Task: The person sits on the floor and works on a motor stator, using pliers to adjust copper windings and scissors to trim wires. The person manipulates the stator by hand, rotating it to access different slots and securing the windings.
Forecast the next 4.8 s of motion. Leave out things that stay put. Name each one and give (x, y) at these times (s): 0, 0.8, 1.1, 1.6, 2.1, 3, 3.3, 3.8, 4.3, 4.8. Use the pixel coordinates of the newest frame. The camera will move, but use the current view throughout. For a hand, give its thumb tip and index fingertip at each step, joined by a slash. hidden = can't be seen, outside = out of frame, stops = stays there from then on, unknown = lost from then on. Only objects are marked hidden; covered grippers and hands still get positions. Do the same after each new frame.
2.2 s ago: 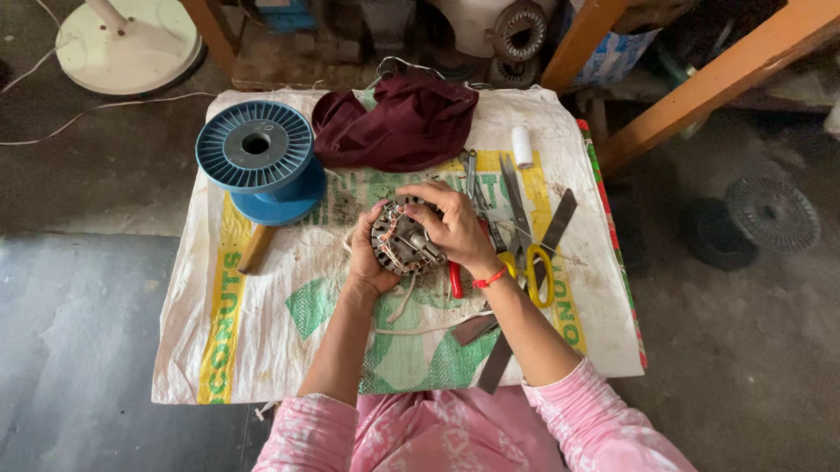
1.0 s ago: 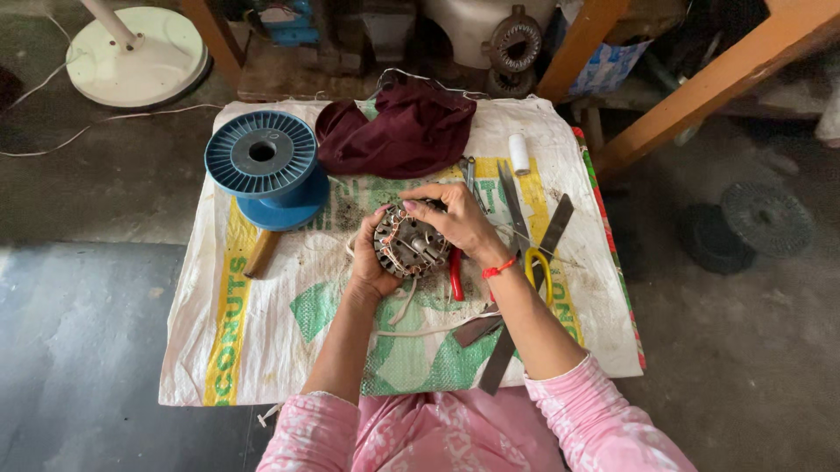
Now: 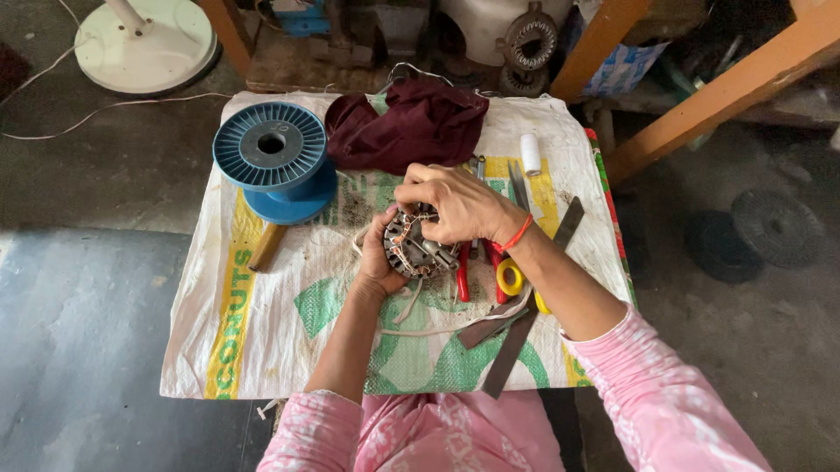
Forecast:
right hand: (427, 223)/(412, 206) (429, 223)/(403, 209) (429, 224)/(397, 215) (427, 222)/(421, 212) (422, 225)/(410, 201) (424, 224)/(421, 198) (422, 218)/(422, 198) (419, 217)/(418, 203) stops

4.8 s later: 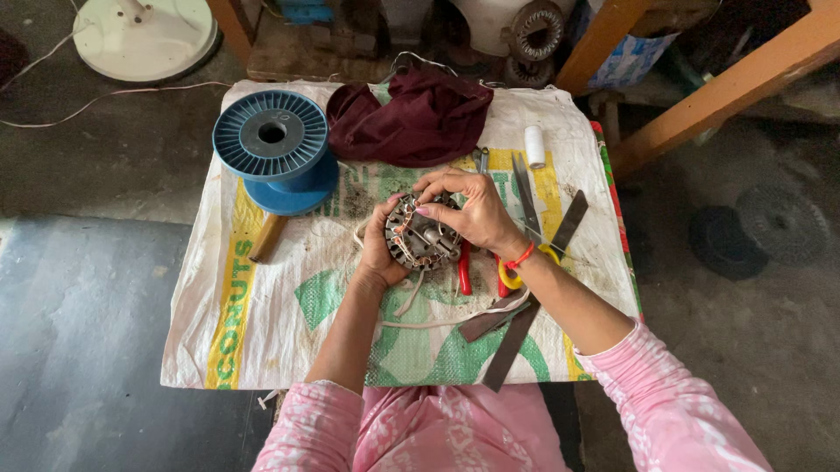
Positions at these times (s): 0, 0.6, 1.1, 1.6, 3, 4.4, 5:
round motor stator with copper windings: (423, 232) (424, 232) (422, 232) (421, 223) (416, 217) stops
right hand: (421, 211)/(420, 200) (423, 211)/(422, 194) (420, 211)/(417, 202) (489, 183)/(480, 170) (399, 241)/(425, 238) stops

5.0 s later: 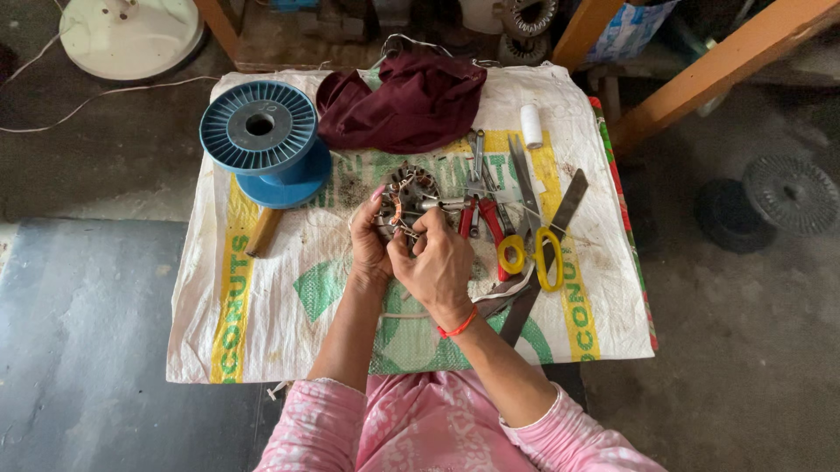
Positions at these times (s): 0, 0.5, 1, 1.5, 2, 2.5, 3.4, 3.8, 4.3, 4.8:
right hand: (395, 232)/(415, 230) (390, 232)/(415, 229) (395, 230)/(414, 230) (392, 235)/(409, 216) (396, 225)/(405, 226) (397, 224)/(403, 223) (399, 217)/(405, 218) (400, 237)/(400, 209) (400, 224)/(391, 213) (405, 225)/(397, 222)

